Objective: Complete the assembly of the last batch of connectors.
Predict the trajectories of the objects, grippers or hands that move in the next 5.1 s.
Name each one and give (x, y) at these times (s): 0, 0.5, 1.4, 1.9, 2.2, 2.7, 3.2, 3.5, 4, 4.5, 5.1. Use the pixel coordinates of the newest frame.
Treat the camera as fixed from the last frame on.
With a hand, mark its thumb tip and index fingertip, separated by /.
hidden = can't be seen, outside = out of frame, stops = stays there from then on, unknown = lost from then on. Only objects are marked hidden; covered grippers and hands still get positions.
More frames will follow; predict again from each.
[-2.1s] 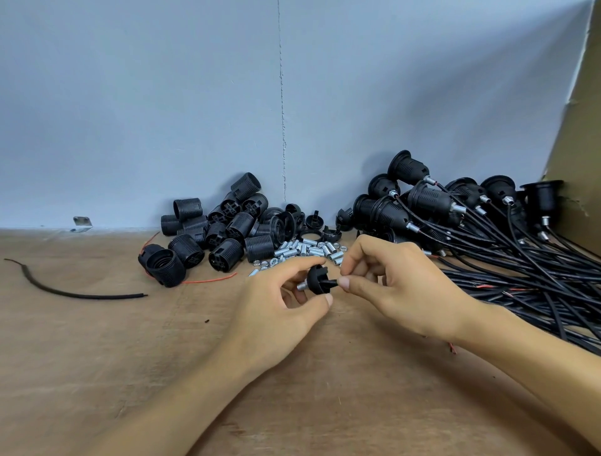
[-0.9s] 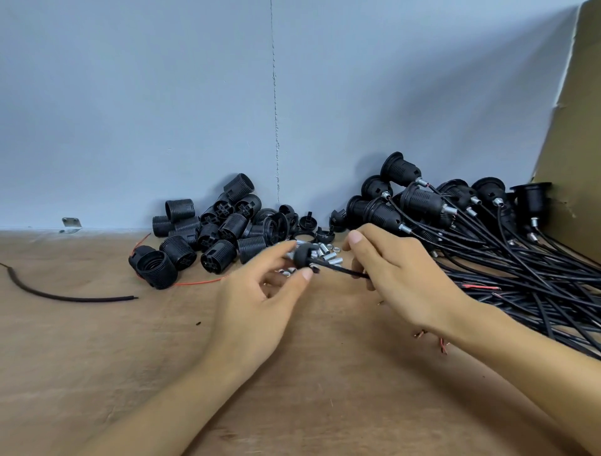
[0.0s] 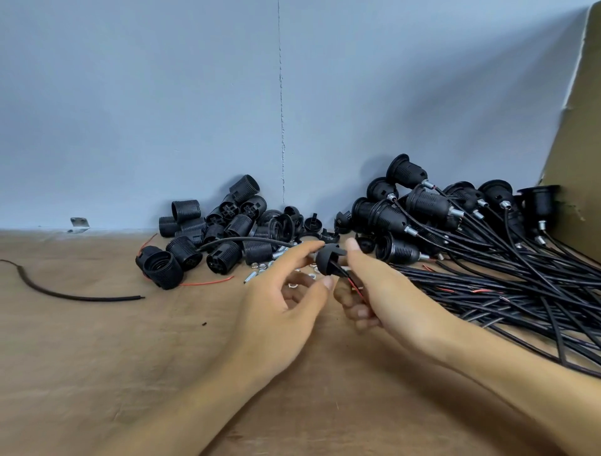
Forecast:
black socket cap with metal stem: (328, 259) (307, 277) (337, 294) (348, 295) (351, 289) (351, 291) (373, 270) (373, 282) (376, 285) (373, 288) (372, 298)
black two-wire cable: (277, 243) (283, 190) (363, 287) (420, 277) (456, 267) (461, 269) (483, 280) (475, 285) (476, 284) (470, 283) (481, 293)
black threaded socket body: (257, 251) (257, 251) (257, 251) (257, 251) (257, 251) (262, 256) (306, 286) (308, 293) (310, 296) stops
left hand: (334, 279)/(332, 246) (318, 281)/(325, 265) (318, 309)/(323, 290) (281, 272)/(290, 253) (274, 266)/(271, 231) (258, 267)/(257, 234) (292, 300)/(322, 262) (307, 312)/(324, 278) (305, 314)/(322, 277) (309, 314)/(324, 278) (317, 312)/(331, 278)
right hand: (348, 237)/(322, 279) (338, 252)/(340, 276) (365, 273)/(363, 274) (324, 297)/(316, 288) (327, 296)/(322, 290) (327, 297)/(326, 295) (350, 268)/(348, 268) (338, 283)/(340, 283) (335, 282)/(340, 286) (332, 287)/(340, 298) (337, 288)/(339, 293)

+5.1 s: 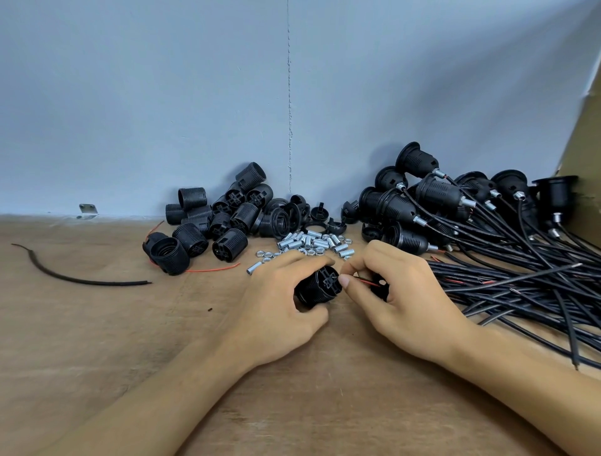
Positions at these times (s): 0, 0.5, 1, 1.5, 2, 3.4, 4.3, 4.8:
black socket cap with metal stem: (379, 287) (379, 285) (381, 279) (383, 281) (379, 311) stops
black two-wire cable: (493, 283) (498, 279) (492, 278) (495, 279) (504, 284) (499, 276) stops
black threaded socket body: (317, 287) (320, 289) (325, 292) (324, 287) (322, 288) (325, 284) (330, 288) (330, 290)
left hand: (323, 300)/(338, 267) (323, 303)/(341, 266) (333, 308)/(339, 269) (337, 307)/(328, 279) (336, 308)/(330, 276) (321, 296)/(334, 267) (337, 308)/(339, 266) (344, 310)/(334, 279)
right hand: (344, 277)/(346, 282) (343, 269)/(342, 275) (341, 272)/(342, 271) (345, 269)/(347, 266) (352, 281)/(352, 277) (343, 286)/(373, 301) (349, 279)/(371, 298) (347, 279)/(363, 296)

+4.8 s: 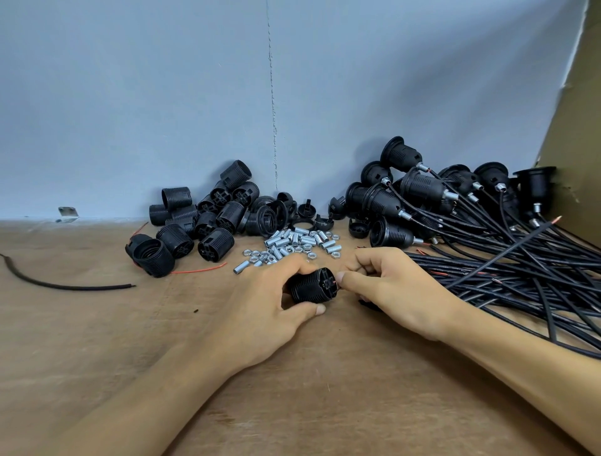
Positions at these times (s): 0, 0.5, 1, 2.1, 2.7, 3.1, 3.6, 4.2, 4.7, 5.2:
black socket cap with metal stem: (369, 303) (368, 282) (365, 279) (367, 285) (366, 280) (366, 282) (366, 284) (368, 291) (366, 293) (368, 282)
black two-wire cable: (484, 266) (501, 276) (486, 273) (495, 277) (495, 279) (501, 286) (497, 288) (505, 287) stops
black threaded socket body: (313, 287) (309, 284) (309, 287) (312, 286) (307, 278) (303, 274) (304, 277) stops
left hand: (330, 306)/(320, 275) (321, 303)/(308, 276) (319, 302)/(306, 281) (318, 300)/(311, 281) (316, 295)/(311, 268) (306, 294)/(308, 262) (310, 299)/(306, 269) (312, 300)/(311, 265) (321, 303)/(316, 266) (323, 299)/(315, 264)
right hand: (334, 274)/(349, 291) (335, 274)/(339, 283) (330, 276)/(342, 290) (333, 279)/(345, 297) (331, 276)/(336, 283) stops

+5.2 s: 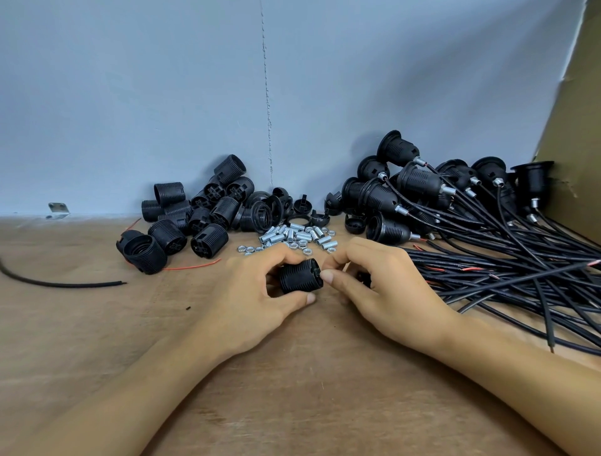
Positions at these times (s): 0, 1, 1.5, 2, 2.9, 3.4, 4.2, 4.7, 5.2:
black socket cap with metal stem: (363, 278) (360, 277) (366, 273) (357, 276) (359, 266) (334, 265) stops
black two-wire cable: (502, 283) (504, 284) (505, 286) (504, 287) (345, 262) (363, 275) (364, 263) stops
black threaded socket body: (300, 276) (303, 279) (301, 276) (301, 279) (286, 254) (302, 263) (298, 266) (293, 265) (298, 267)
left hand: (317, 296)/(310, 260) (320, 297)/(313, 260) (317, 295)/(309, 261) (321, 298)/(315, 266) (295, 270)/(292, 242) (303, 268)/(310, 243) (298, 273)/(305, 250) (292, 264)/(304, 255) (294, 265)/(305, 253)
right hand: (326, 273)/(328, 277) (324, 272)/(330, 283) (328, 264)/(333, 276) (324, 270)/(334, 286) (338, 280)/(332, 254) (317, 282)/(319, 253) (326, 282)/(327, 251) (323, 281)/(322, 247) (325, 278)/(321, 245)

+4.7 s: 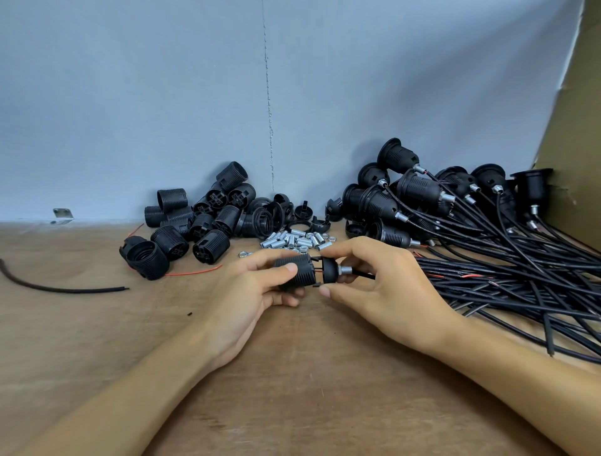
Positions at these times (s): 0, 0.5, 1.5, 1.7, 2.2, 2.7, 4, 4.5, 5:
black socket cap with metal stem: (331, 270) (332, 269) (315, 275) (315, 276) (318, 280) (321, 264) hidden (342, 271) (336, 270)
black two-wire cable: (364, 275) (365, 271) (352, 283) (352, 282) (349, 289) (347, 267) (499, 295) (520, 304) (515, 302)
black threaded socket body: (294, 272) (298, 274) (292, 277) (296, 279) (292, 279) (297, 269) (316, 280) (320, 269) (313, 268)
black shade ring: (269, 218) (269, 218) (269, 218) (269, 218) (269, 218) (269, 218) (284, 247) (295, 262) (295, 264)
left hand: (293, 271)/(305, 261) (294, 272)/(306, 260) (339, 275)/(308, 267) (338, 278)/(312, 270) (337, 306)/(316, 269) (332, 277)/(313, 251) (292, 247)/(302, 256) (299, 267)/(294, 288) (300, 271)/(292, 283)
right hand: (323, 288)/(323, 254) (325, 285)/(321, 252) (320, 298)/(312, 243) (320, 298)/(312, 250) (311, 303)/(314, 268) (326, 278)/(315, 248) (291, 260)/(299, 256) (336, 281)/(327, 252) (329, 280)/(319, 253)

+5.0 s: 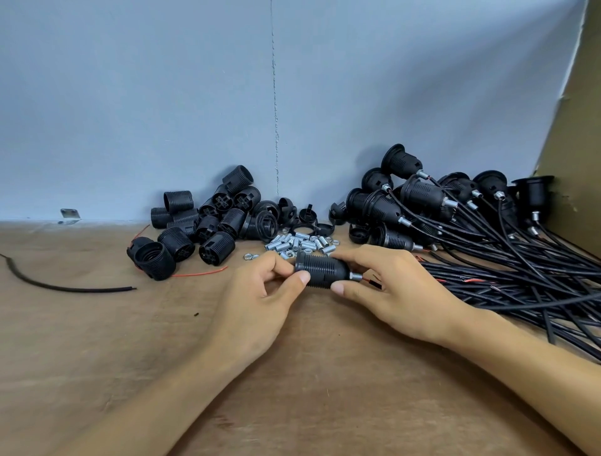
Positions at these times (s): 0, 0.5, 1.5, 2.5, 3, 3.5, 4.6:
black socket cap with metal stem: (341, 273) (345, 270) (351, 275) (353, 282) (353, 278) (357, 275) (351, 282)
black two-wire cable: (516, 307) (524, 308) (518, 301) (531, 305) (531, 305) (540, 298) (521, 296)
black threaded socket body: (318, 271) (321, 269) (325, 272) (329, 277) (329, 274) (332, 277) (325, 282)
black shade ring: (300, 266) (304, 272) (306, 269) (311, 275) (311, 271) (314, 275) (308, 278)
left hand: (305, 273)/(297, 285) (302, 267)/(302, 270) (319, 299)/(311, 247) (317, 290)/(318, 250) (313, 295)/(316, 247) (313, 302)/(320, 251) (302, 282)/(309, 250)
right hand: (334, 283)/(324, 256) (339, 280)/(326, 248) (335, 282)/(336, 273) (346, 261)/(343, 281) (339, 283)/(335, 278) (343, 274)/(320, 260) (333, 300)/(338, 274)

